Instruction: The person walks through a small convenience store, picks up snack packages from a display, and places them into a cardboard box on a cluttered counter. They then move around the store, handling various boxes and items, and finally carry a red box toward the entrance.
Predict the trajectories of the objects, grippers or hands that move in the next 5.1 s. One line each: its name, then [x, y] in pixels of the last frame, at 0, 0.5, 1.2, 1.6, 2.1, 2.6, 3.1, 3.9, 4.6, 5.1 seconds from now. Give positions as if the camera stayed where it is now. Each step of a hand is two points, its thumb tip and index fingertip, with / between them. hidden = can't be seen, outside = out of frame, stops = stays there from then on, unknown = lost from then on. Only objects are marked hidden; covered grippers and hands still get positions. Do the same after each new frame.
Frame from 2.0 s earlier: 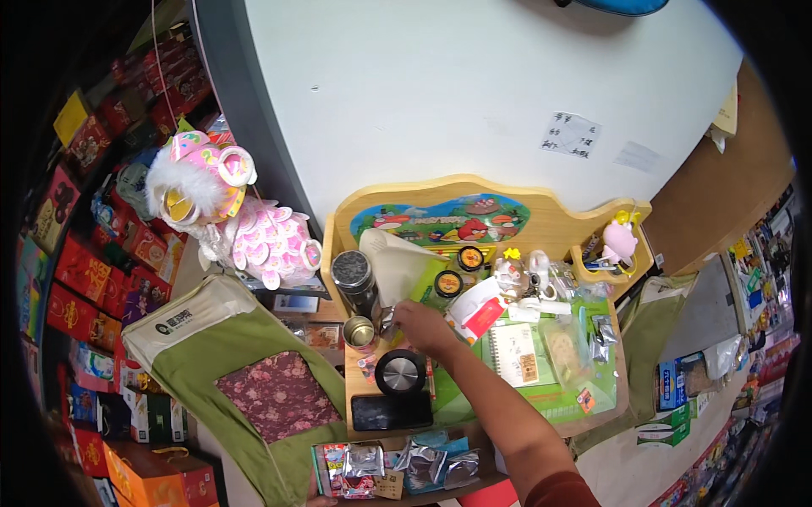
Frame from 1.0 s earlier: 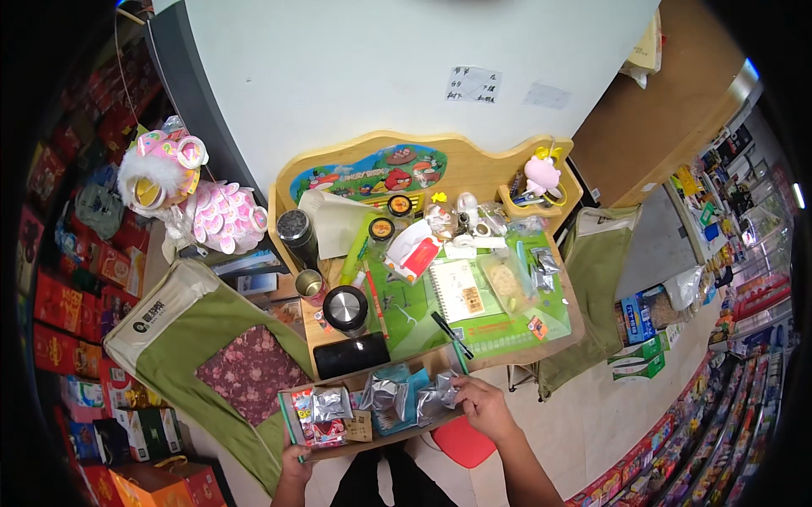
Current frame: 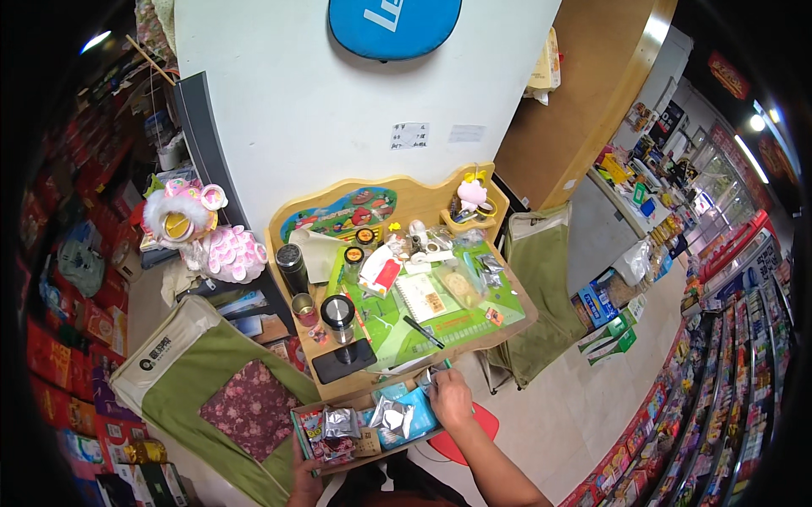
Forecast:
shallow green cardboard box: [372, 423] [352, 425] [383, 382] [392, 360] [397, 354] stops
silver foil packet: [428, 379] [434, 323] stops
silver foil packet: [391, 416] [391, 416] [391, 416] [391, 416] [403, 366] [423, 356] [419, 347] [419, 344] [415, 348] hidden
silver foil packet: [340, 423] [340, 423] [340, 423] [340, 423] [340, 423] [340, 423] [350, 377] hidden hidden hidden
blue plastic packet: [414, 416] [414, 416] [414, 416] [414, 416] [414, 416] [414, 363] [415, 348] [387, 340] [432, 292] [432, 292]
black pen: [424, 332] [425, 332] [429, 286] [442, 288] stops
left hand: [316, 467]/[301, 430] [290, 470]/[283, 446] [328, 427]/[323, 415] [334, 402]/[316, 388] [398, 360]/[392, 344] [411, 349]/[406, 337] [398, 361]/[395, 351] [407, 359]/[396, 340] [414, 342]/[406, 341] [409, 350]/[401, 347]
right hand: [437, 385]/[439, 381] [442, 361]/[443, 353] [435, 303]/[438, 297] [443, 339]/[444, 326] [421, 362]/[424, 340] [425, 351]/[430, 342] [423, 344]/[432, 340] [428, 339]/[434, 337] [428, 343]/[431, 338] [426, 348]/[422, 340]

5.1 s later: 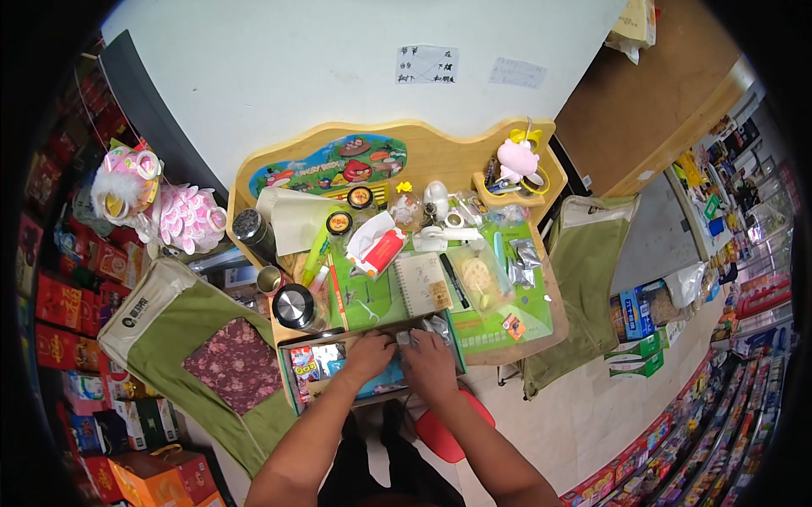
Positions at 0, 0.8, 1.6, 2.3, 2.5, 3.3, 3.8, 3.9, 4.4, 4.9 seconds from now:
silver foil packet: [435, 328] [436, 326] [425, 338] [413, 343] [411, 346] [416, 340] stops
blue plastic packet: [381, 376] [361, 365] [360, 358] [366, 363] [364, 361] [365, 354] [362, 355] [362, 355] [362, 353] [366, 361]
left hand: [396, 351]/[390, 342] [349, 355]/[356, 341] [391, 387]/[397, 353] [379, 387]/[391, 351] [365, 395]/[378, 359] [350, 386]/[364, 361] [366, 396]/[370, 389] [373, 391]/[376, 384] [380, 378]/[381, 352] [335, 371]/[328, 353]
right hand: [413, 359]/[410, 348] [420, 355]/[421, 338] [421, 358]/[426, 336] [409, 366]/[420, 339] [411, 369]/[422, 340] [419, 357]/[426, 335] [407, 377]/[415, 371] [404, 374]/[412, 368] [425, 373]/[425, 370] [459, 354]/[466, 341]

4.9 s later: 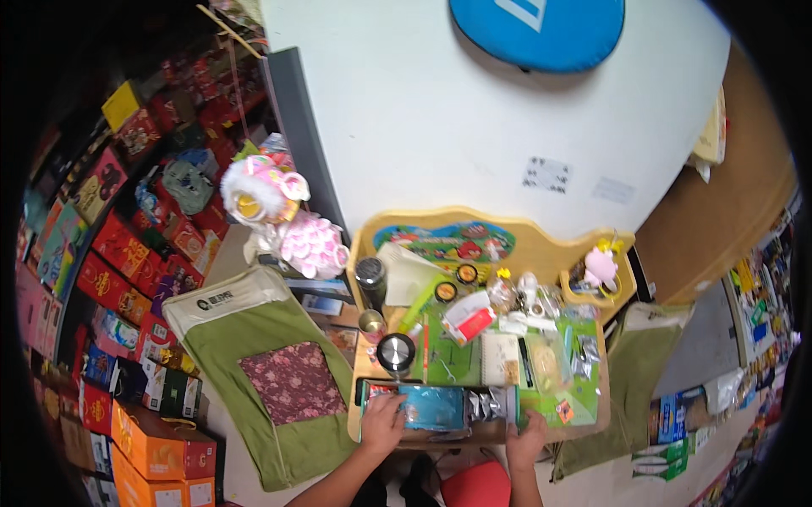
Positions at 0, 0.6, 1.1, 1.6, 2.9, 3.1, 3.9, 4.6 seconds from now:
shallow green cardboard box: [439, 413] [442, 416] [325, 431] [263, 433] [193, 309] [163, 247] [241, 171] [250, 164]
left hand: [407, 413]/[406, 397] [374, 417]/[364, 400] [267, 427]/[270, 411] [214, 417]/[224, 404] [157, 356]/[162, 344] [145, 298]/[141, 293] [248, 174]/[230, 201] [250, 161]/[245, 184]
right hand: [515, 423]/[524, 413] [519, 433]/[529, 432] [414, 452]/[425, 442] [323, 439]/[341, 435] [338, 445]/[342, 436] [329, 449]/[333, 440] [350, 474]/[357, 465] [356, 488]/[362, 477]

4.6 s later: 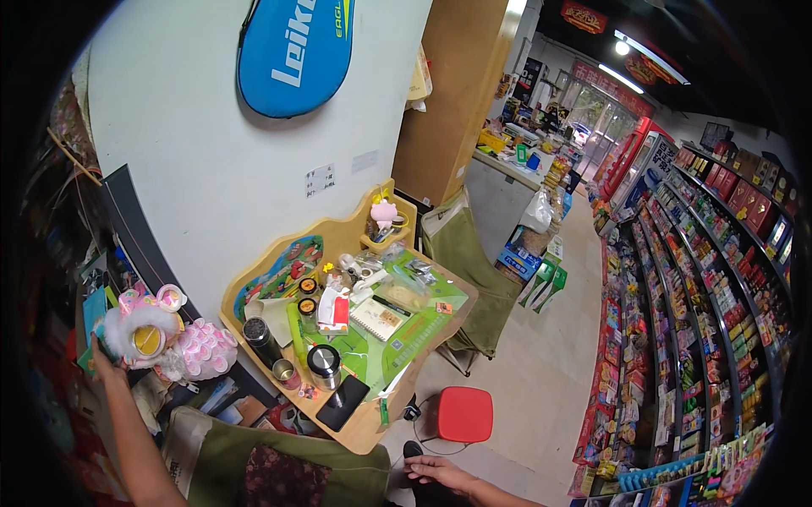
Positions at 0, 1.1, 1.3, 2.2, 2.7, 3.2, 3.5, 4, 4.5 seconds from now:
shallow green cardboard box: [96, 327] [91, 342] stops
green lighter: [383, 411] [383, 411] [383, 411] [370, 412] [362, 376] [352, 363] stops
thin wooden stick: hidden hidden hidden hidden hidden [377, 408] [383, 404] [402, 405] [435, 428]
left hand: [93, 326]/[98, 358] [107, 389]/[108, 393] [188, 461]/[184, 456] [373, 418]/[364, 413] [359, 386]/[359, 375] [356, 390]/[357, 381] [358, 422]/[344, 408] [352, 427]/[337, 404] [413, 441]/[411, 437]
right hand: [411, 466]/[402, 462] [435, 460]/[428, 459] [442, 460]/[436, 463] [509, 424]/[503, 427] [416, 402]/[411, 396] [394, 404]/[391, 400] [403, 396]/[401, 394] [433, 394]/[433, 393] [453, 419]/[452, 418]

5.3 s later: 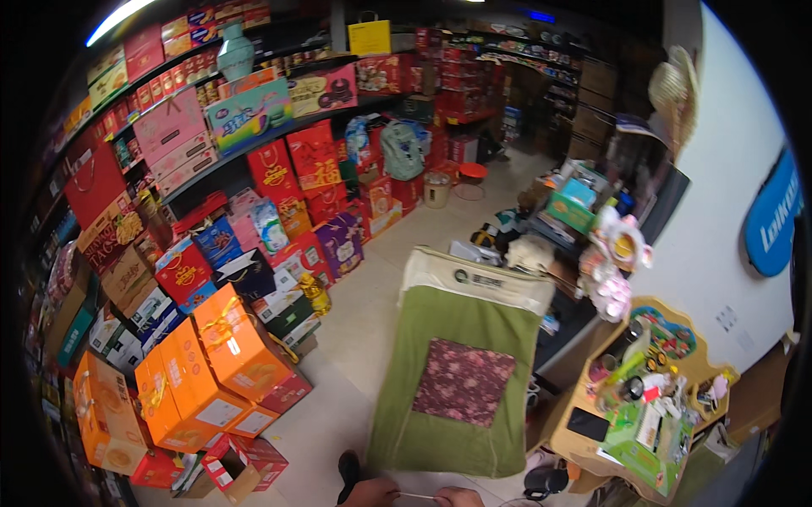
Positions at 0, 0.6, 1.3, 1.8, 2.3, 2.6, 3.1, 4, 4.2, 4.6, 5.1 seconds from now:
thin wooden stick: [417, 496] [297, 407] [345, 244] [381, 188] [444, 164] [449, 165] hidden hidden hidden hidden hidden
left hand: [398, 495]/[396, 491] [272, 411]/[272, 411] [341, 245]/[341, 247] [364, 187]/[364, 191] [363, 186]/[362, 188] [360, 210]/[359, 212] [375, 191]/[375, 198] [372, 245]/[371, 246] [380, 259]/[380, 265] [398, 263]/[396, 263] [418, 253]/[420, 256]
right hand: [436, 498]/[436, 495] [330, 403]/[334, 403] [348, 244]/[350, 246] [396, 187]/[398, 190] [447, 168]/[448, 169] [449, 168]/[449, 167] [435, 179]/[435, 183] [417, 197]/[419, 199] [406, 199]/[408, 201] [378, 191]/[381, 193] [346, 215]/[347, 219]

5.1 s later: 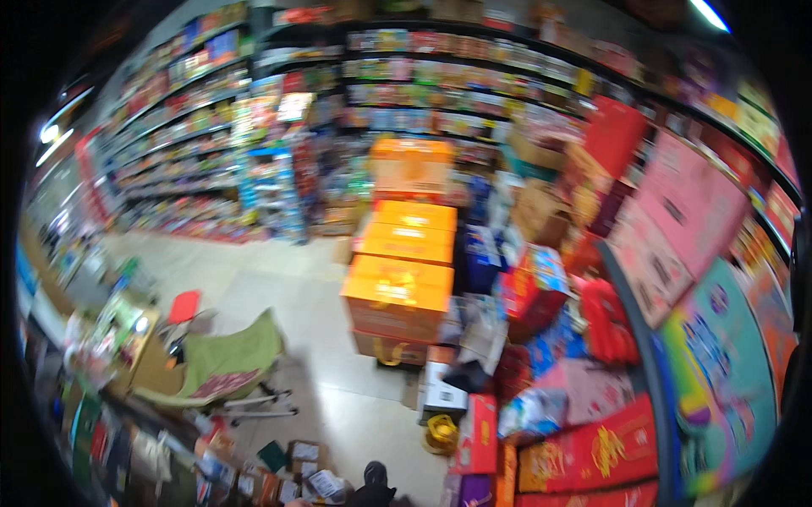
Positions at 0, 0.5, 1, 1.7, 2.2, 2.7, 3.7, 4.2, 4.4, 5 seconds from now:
red cardboard drink carton: hidden [367, 266] [367, 266] [367, 266] [367, 266] [367, 266] [349, 270] [325, 237] [317, 214] [305, 192]
left hand: outside [221, 423]/[230, 424] [200, 452]/[206, 455] [200, 395]/[199, 398] [226, 327]/[227, 328] [283, 270]/[282, 273] [337, 268]/[332, 271] [303, 247]/[302, 247] [295, 218]/[296, 219] [292, 191]/[296, 184]
right hand: outside [431, 435]/[428, 433] [351, 354]/[356, 357] [332, 308]/[336, 311] [346, 287]/[347, 292] [356, 274]/[358, 280] [355, 265]/[361, 266] [324, 229]/[330, 221] [323, 215]/[332, 210] [323, 190]/[326, 183]

